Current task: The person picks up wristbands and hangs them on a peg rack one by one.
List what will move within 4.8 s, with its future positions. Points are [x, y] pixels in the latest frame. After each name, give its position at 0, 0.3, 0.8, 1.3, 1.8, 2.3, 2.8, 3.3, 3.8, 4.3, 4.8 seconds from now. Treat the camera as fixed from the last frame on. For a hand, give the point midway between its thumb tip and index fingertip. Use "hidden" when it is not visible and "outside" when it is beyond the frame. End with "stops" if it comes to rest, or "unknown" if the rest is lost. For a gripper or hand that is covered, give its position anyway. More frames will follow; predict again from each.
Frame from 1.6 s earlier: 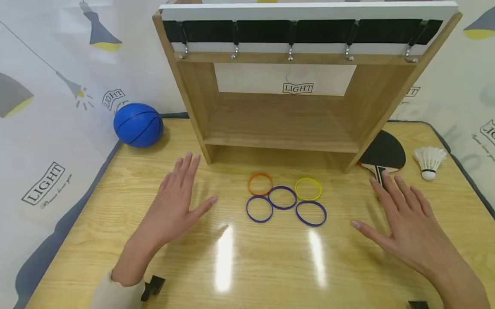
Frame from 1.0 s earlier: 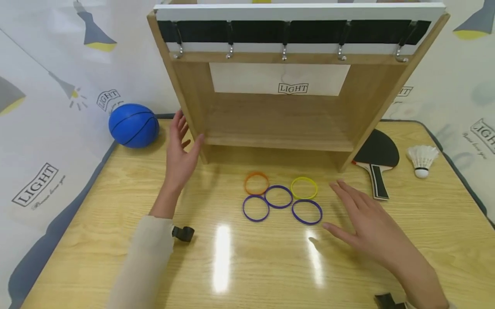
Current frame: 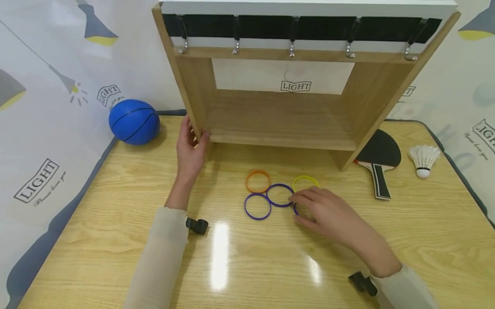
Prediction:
blue silicone wristband: [280, 195] [280, 195] [278, 194] [275, 189] [277, 189] [276, 184] [250, 170] [216, 136] [187, 83] [183, 68] [190, 68]
right hand: [291, 205] [285, 204] [283, 200] [279, 191] [284, 187] [278, 187] [258, 166] [232, 129] [210, 80] [207, 68] [208, 76]

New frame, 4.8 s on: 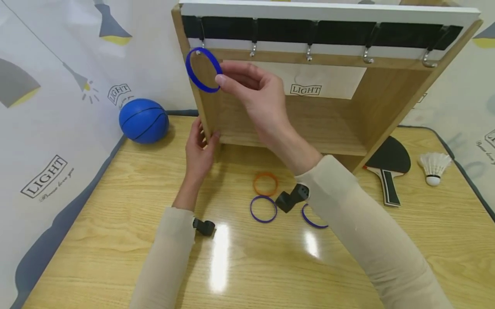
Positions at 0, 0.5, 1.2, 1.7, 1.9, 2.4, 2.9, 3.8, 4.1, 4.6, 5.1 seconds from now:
right hand: [224, 78] [255, 107] [277, 159] [277, 169] [279, 171] [276, 181] [276, 183] [272, 172] [271, 173] stops

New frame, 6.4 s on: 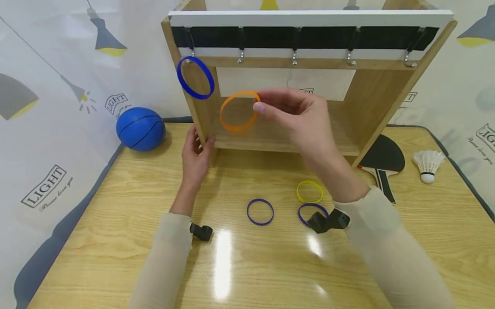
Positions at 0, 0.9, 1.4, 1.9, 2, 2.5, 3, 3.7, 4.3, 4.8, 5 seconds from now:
orange silicone wristband: [241, 111] [237, 77] [237, 79] [246, 80] [242, 80] stops
right hand: [258, 104] [256, 74] [257, 77] [261, 95] [265, 101] [283, 146] [299, 161] [315, 169] [315, 180] [315, 187] [315, 187]

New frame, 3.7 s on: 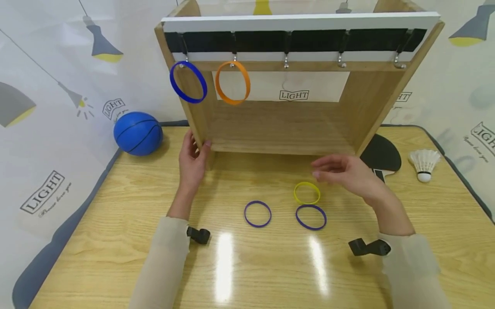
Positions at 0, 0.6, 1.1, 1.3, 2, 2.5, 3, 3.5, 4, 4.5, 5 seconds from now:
yellow silicone wristband: [307, 193] [307, 193] [306, 193] [306, 193] [305, 192] [301, 190] [298, 193] [297, 194] [294, 187] [292, 148] [284, 93]
right hand: [311, 170] [311, 181] [312, 188] [312, 188] [312, 185] [304, 179] [300, 185] [300, 187] [296, 179] [304, 143] [302, 91]

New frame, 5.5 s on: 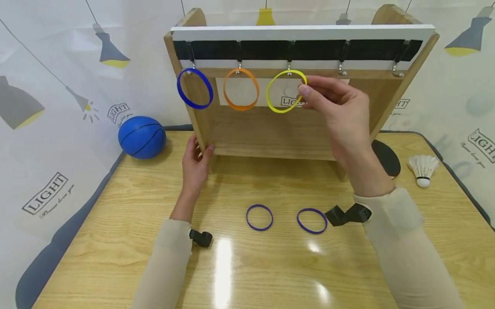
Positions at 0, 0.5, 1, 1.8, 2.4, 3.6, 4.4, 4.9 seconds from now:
right hand: [303, 88] [302, 93] [310, 122] [318, 165] [318, 180] [314, 204] stops

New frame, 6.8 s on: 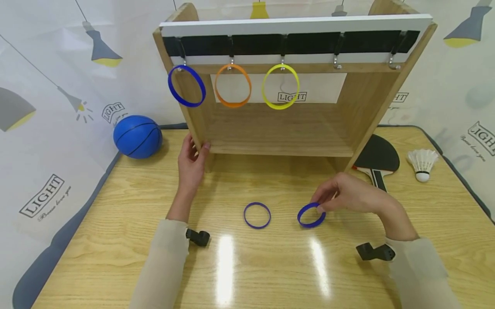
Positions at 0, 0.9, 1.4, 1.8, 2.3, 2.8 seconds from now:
blue silicone wristband: [312, 215] [302, 194] [313, 148] [335, 97] [340, 80] [335, 84]
right hand: [313, 205] [307, 187] [325, 145] [352, 97] [357, 81] [351, 86]

